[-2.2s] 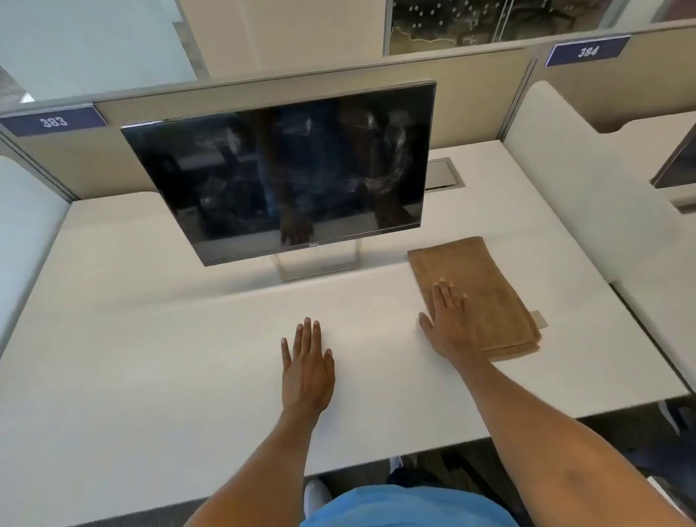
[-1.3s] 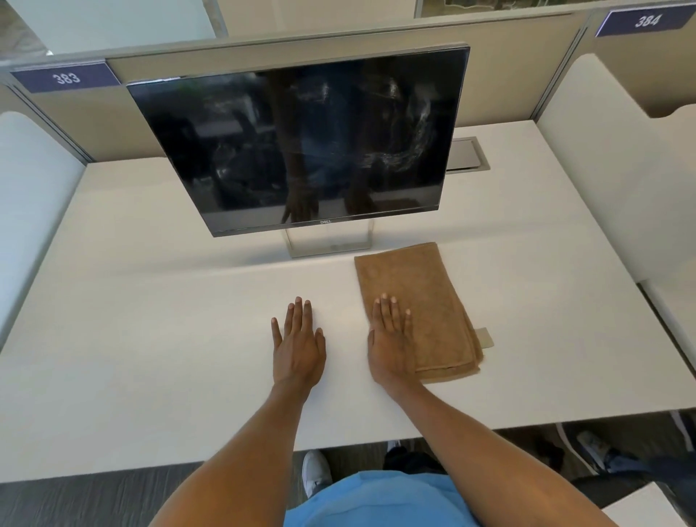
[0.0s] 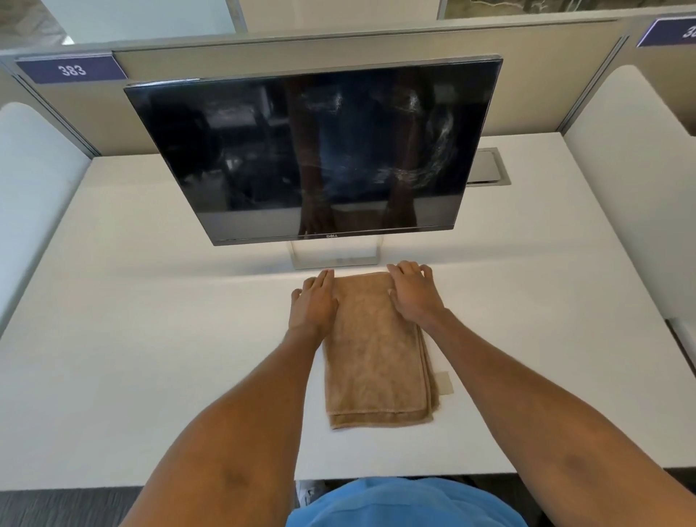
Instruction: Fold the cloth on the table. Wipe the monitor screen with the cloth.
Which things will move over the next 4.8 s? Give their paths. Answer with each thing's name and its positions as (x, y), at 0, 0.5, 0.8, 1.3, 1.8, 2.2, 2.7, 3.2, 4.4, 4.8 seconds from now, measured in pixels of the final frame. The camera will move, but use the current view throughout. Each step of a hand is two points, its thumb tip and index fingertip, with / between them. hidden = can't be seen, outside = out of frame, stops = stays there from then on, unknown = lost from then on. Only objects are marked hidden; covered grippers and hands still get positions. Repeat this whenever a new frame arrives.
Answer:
brown cloth: (377, 348) (381, 340) (382, 338) (383, 366) (392, 369) (398, 374) (405, 376) (407, 365) (394, 309) (431, 235)
left hand: (332, 295)/(330, 268) (326, 275)/(332, 277) (331, 294)/(334, 290) (338, 411)/(344, 401) (372, 406)/(372, 405) (382, 432)/(385, 428) (379, 380)/(372, 345) (378, 358)/(370, 338) (383, 294)/(370, 278) (334, 198)/(319, 158)
right hand: (390, 285)/(388, 266) (388, 266)/(391, 269) (404, 293)/(401, 287) (425, 398)/(417, 388) (430, 392)/(425, 380) (462, 385)/(446, 374) (396, 370)/(385, 339) (398, 354)/(392, 321) (409, 288)/(394, 285) (451, 225)/(442, 223)

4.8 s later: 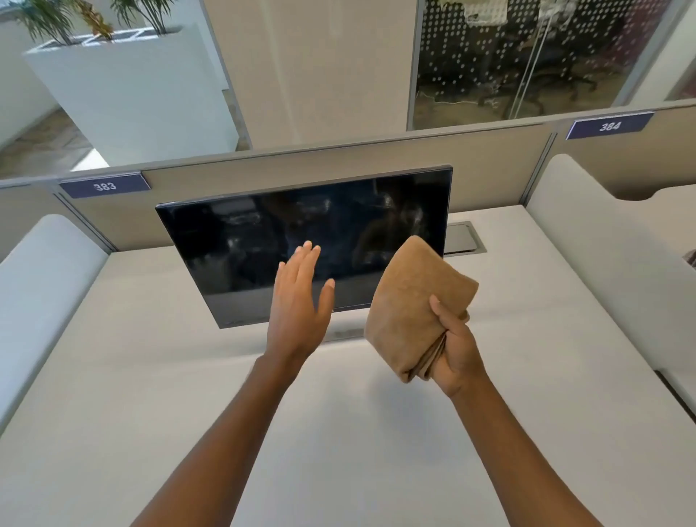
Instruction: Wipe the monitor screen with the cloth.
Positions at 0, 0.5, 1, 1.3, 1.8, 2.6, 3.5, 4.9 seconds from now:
brown cloth: (416, 306) (492, 224) (430, 211) (428, 212) (373, 219) (402, 207) (395, 246) (419, 275)
left hand: (329, 281)/(314, 249) (295, 198)/(280, 157) (293, 192)/(288, 173) (296, 192)/(291, 177) (294, 191)/(289, 176) (290, 185)/(290, 173) (292, 187)/(291, 173) (300, 196)/(293, 172)
right hand: (432, 298)/(425, 295) (479, 228)/(488, 224) (402, 226)/(427, 193) (403, 225)/(423, 185) (349, 239)/(349, 198) (375, 220)/(388, 181) (385, 263)/(366, 236) (416, 291)/(392, 266)

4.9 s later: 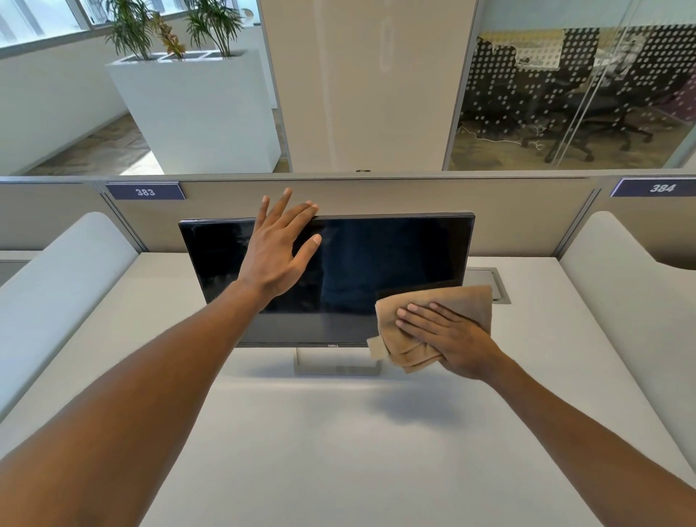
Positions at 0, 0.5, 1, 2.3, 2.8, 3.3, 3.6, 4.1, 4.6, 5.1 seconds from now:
brown cloth: (431, 324) (410, 264) (410, 346) (405, 261) (347, 255) (316, 312) (335, 293) (328, 277) (309, 335) (393, 346)
left hand: (316, 230)/(313, 205) (315, 230)/(313, 205) (315, 233)/(312, 205) (286, 231)/(285, 205) (221, 225)/(226, 210) (218, 225)/(224, 209) stops
right hand: (426, 339)/(403, 311) (395, 289)/(376, 252) (408, 363)/(381, 343) (382, 276)/(391, 239) (321, 274)/(321, 233) (307, 330)/(283, 301) (325, 307)/(307, 271) (311, 300)/(299, 262) (305, 359)/(278, 332) (387, 362)/(365, 333)

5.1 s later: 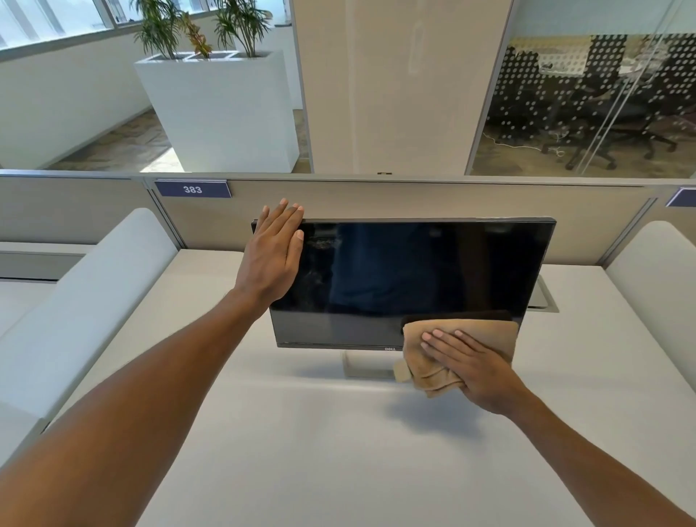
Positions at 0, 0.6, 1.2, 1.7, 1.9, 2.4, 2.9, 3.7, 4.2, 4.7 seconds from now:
brown cloth: (457, 352) (468, 267) (420, 350) (504, 323) (493, 277) (398, 267) (350, 258) (347, 271) (301, 300) (330, 352)
left hand: (295, 228)/(297, 208) (296, 229)/(298, 208) (294, 229)/(297, 208) (296, 231)/(298, 207) (296, 230)/(298, 207) (296, 229)/(298, 204) (255, 221)/(269, 211) stops
right hand: (448, 368)/(428, 338) (435, 285)/(446, 247) (412, 367)/(390, 337) (484, 333)/(482, 302) (462, 289)/(473, 256) (378, 290)/(381, 248) (324, 274)/(325, 231) (327, 289)/(320, 251) (276, 320)/(263, 283) (325, 366)/(299, 342)

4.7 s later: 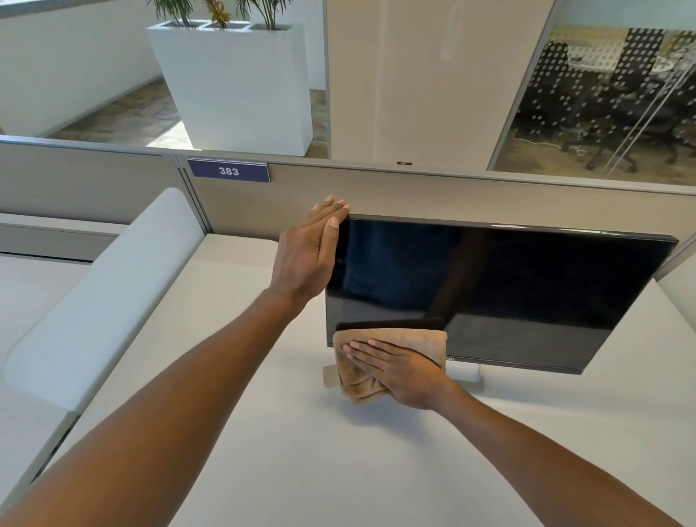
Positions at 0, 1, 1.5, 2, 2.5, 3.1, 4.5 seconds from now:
brown cloth: (387, 360) (415, 309) (542, 296) (404, 270) (398, 350) (517, 311) (565, 262)
left hand: (328, 216)/(341, 205) (329, 218)/(342, 206) (329, 218)/(343, 206) (329, 218)/(342, 206) (329, 220)/(342, 206) (329, 221)/(342, 206) (399, 234)/(394, 206)
right hand: (380, 373)/(356, 347) (396, 319)/(391, 282) (522, 282)/(573, 268) (371, 288)/(381, 243) (382, 365)/(361, 336) (496, 323)/(507, 285) (525, 256)/(537, 200)

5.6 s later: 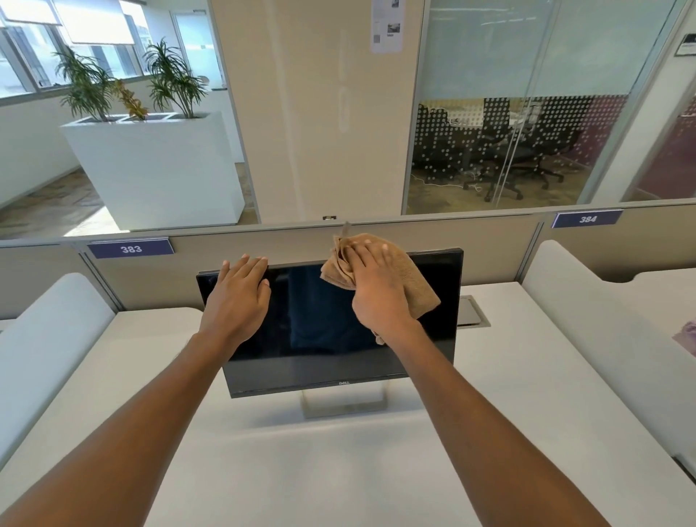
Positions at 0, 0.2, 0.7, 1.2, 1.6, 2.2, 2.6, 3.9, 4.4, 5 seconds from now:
brown cloth: (381, 278) (405, 277) (358, 280) (362, 280) (337, 284) (291, 287) (244, 291) (440, 274) (452, 272) (453, 349)
left hand: (261, 278)/(261, 257) (259, 277)/(262, 256) (261, 278)/(262, 257) (259, 282)/(262, 255) (206, 289)/(207, 261) (178, 296)/(197, 264) (182, 290)/(206, 269) (293, 281)/(293, 254) (354, 276)/(356, 244) (357, 284)/(357, 247)
right hand: (361, 285)/(349, 240) (394, 280)/(381, 240) (332, 286)/(331, 240) (335, 284)/(336, 240) (304, 287)/(302, 242) (257, 296)/(257, 249) (230, 310)/(216, 265) (422, 282)/(416, 238) (445, 278)/(448, 231) (454, 344)/(449, 331)

